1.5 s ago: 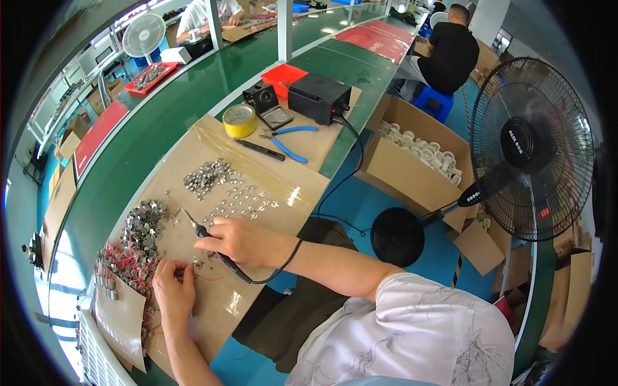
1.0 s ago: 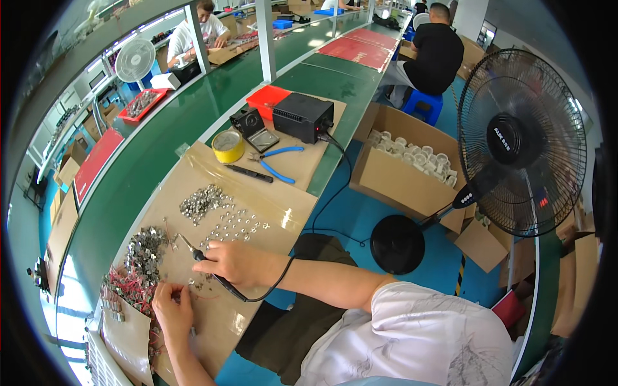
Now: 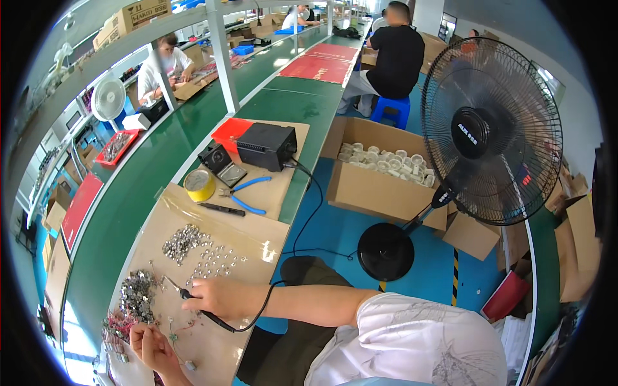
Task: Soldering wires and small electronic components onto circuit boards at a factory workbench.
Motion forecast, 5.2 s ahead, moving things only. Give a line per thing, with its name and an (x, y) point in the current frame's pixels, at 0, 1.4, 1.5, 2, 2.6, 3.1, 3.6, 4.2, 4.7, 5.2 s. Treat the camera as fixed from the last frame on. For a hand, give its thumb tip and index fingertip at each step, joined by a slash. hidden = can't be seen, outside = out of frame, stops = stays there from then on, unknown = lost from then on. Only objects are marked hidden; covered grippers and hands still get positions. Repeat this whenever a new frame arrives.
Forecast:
black soldering iron: (198, 305) (238, 288) (236, 291) (234, 295) (233, 296) (238, 291) stops
small motor with wired circuit board: (180, 349) hidden hidden hidden hidden hidden (193, 323) (194, 318) stops
left hand: (141, 329)/(144, 331) (194, 320)/(192, 320) (193, 320)/(191, 320) (193, 320)/(191, 320) (194, 320)/(192, 320) (192, 318)/(190, 318) (193, 322)/(189, 319) (194, 322)/(190, 320) stops
right hand: (207, 311)/(189, 307) (225, 292)/(217, 287) (224, 294)/(216, 290) (220, 300)/(215, 297) (220, 302)/(214, 297) (223, 294)/(217, 291) stops

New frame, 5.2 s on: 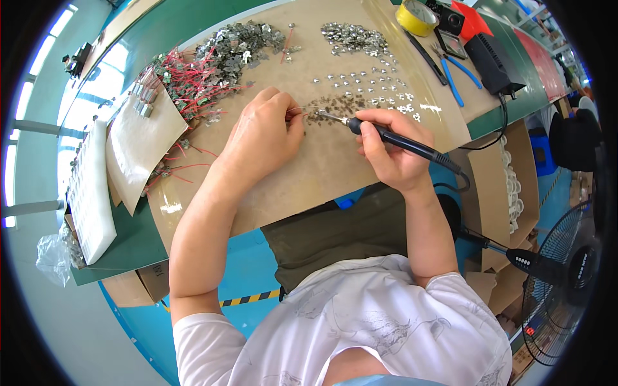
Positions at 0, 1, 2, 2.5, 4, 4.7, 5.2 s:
black soldering iron: (389, 137) (389, 137) (413, 132) (289, 54) (318, 77) (328, 62) (309, 71)
small motor with wired circuit board: (293, 113) (303, 110) (309, 109) hidden (293, 120) (109, 146) hidden
left hand: (295, 117)/(290, 112) (303, 117)/(298, 114) (307, 113)/(301, 112) (313, 116)/(307, 113) (276, 114)/(256, 113) (100, 133)/(102, 139) (70, 182)/(70, 195)
right hand: (367, 125)/(362, 114) (366, 126)/(361, 115) (392, 118)/(384, 105) (272, 53)/(254, 38) (313, 85)/(293, 67) (311, 71)/(297, 51) (301, 84)/(282, 68)

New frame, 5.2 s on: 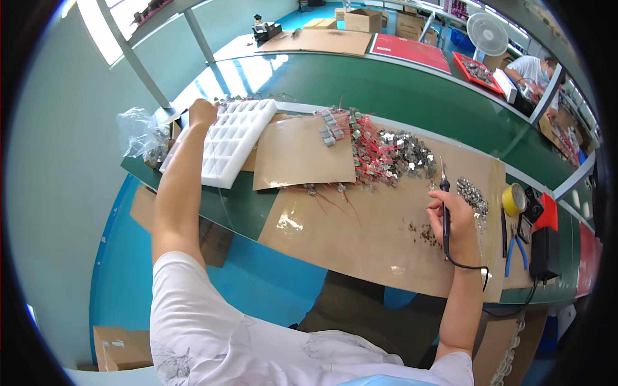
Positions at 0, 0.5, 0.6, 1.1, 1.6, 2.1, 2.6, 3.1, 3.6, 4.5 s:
black soldering iron: (445, 207) (439, 216) (439, 215) (445, 209) (433, 215) (435, 221) (463, 234) (458, 266) stops
small motor with wired circuit board: hidden (339, 136) (340, 134) (333, 124) (392, 253) stops
left hand: (217, 105)/(207, 112) (341, 147)/(333, 136) (340, 146)/(333, 136) (338, 113)/(332, 118) (373, 247)/(380, 237) (420, 178)/(416, 179) (410, 199)/(406, 197) (407, 219)/(405, 217) stops
right hand: (435, 211)/(434, 195) (432, 220)/(431, 205) (434, 220)/(432, 204) (442, 210)/(438, 196) (429, 218)/(427, 202) (428, 228)/(425, 214) (446, 226)/(453, 202) (452, 255)/(451, 244) stops

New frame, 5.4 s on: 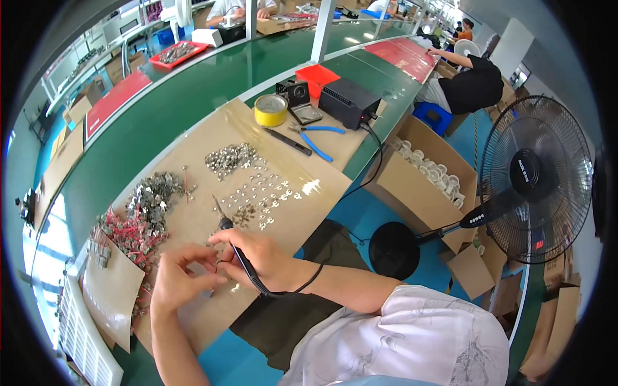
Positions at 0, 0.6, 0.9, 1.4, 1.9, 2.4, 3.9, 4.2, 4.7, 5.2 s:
black soldering iron: (239, 253) (220, 255) (220, 257) (230, 253) (236, 256) (259, 225) (241, 244) (243, 235) (264, 215) (262, 222)
small motor with wired circuit board: (216, 264) (208, 269) (199, 267) (203, 263) (215, 251) (226, 257) (212, 255) (211, 257) (215, 257) (227, 258)
left hand: (214, 272)/(213, 254) (205, 284)/(201, 276) (210, 275)/(209, 257) (211, 275)/(211, 266) (205, 250)/(203, 249) (206, 246)/(204, 249) (217, 258)/(214, 251) (220, 261)/(215, 256) (207, 247)/(204, 248) (206, 246)/(203, 246)
right hand: (225, 267)/(216, 239) (218, 269)/(198, 244) (216, 268)/(196, 244) (220, 264)/(200, 240) (228, 268)/(207, 254) (249, 235)/(240, 213) (228, 245)/(216, 236) (229, 249)/(217, 233) (248, 214)/(239, 208) (243, 220)/(236, 221)

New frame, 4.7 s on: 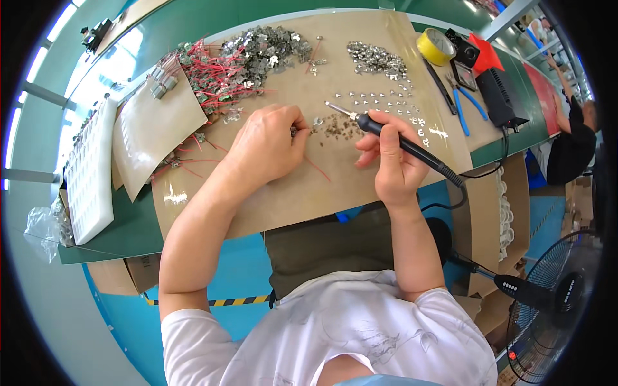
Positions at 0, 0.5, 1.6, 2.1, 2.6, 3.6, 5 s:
black soldering iron: (398, 140) (389, 145) (388, 145) (398, 134) (343, 111) (357, 142) (406, 154)
small motor with wired circuit board: (301, 145) (314, 154) (316, 150) (317, 149) (312, 141) (314, 151) (284, 153)
left hand: (303, 130)/(297, 129) (302, 128)/(296, 126) (303, 126)/(296, 126) (302, 124)/(295, 125) (302, 130)/(294, 129) (301, 129)/(296, 129) (311, 93)/(304, 94)
right hand: (384, 127)/(372, 113) (372, 128)/(360, 124) (367, 128)/(355, 124) (383, 118)/(371, 107) (349, 110)/(330, 90) (348, 130)/(339, 116) (386, 145)/(387, 126)

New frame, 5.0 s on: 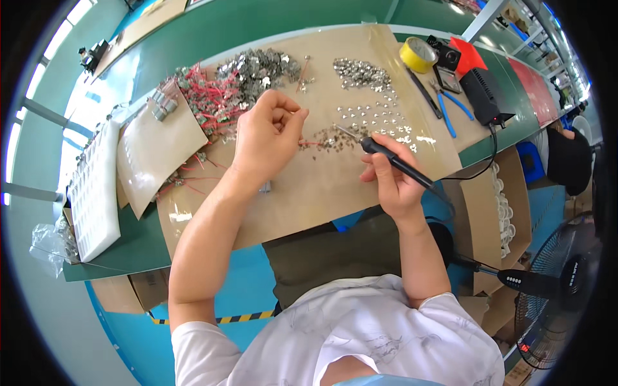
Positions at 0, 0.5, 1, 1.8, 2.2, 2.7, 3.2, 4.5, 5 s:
black soldering iron: (394, 160) (394, 170) (389, 170) (379, 177) (379, 180) (397, 170) (386, 173) stops
small motor with wired circuit board: (280, 168) hidden hidden (298, 142) (298, 140) (311, 145) (288, 142) (308, 135) (312, 136)
left hand: (302, 112)/(295, 112) (310, 139)/(305, 137) (310, 140)/(305, 139) (305, 143)/(300, 142) (305, 142)/(299, 141) (307, 129)/(302, 126) (292, 145)/(291, 142) (307, 138)/(301, 137) (312, 140)/(306, 137)
right hand: (375, 154)/(374, 136) (377, 158)/(374, 147) (370, 160)/(367, 148) (357, 163)/(360, 153) (354, 166)/(357, 155) (376, 158)/(374, 145) (361, 158)/(367, 147) (366, 160)/(365, 149) (367, 160)/(365, 149)

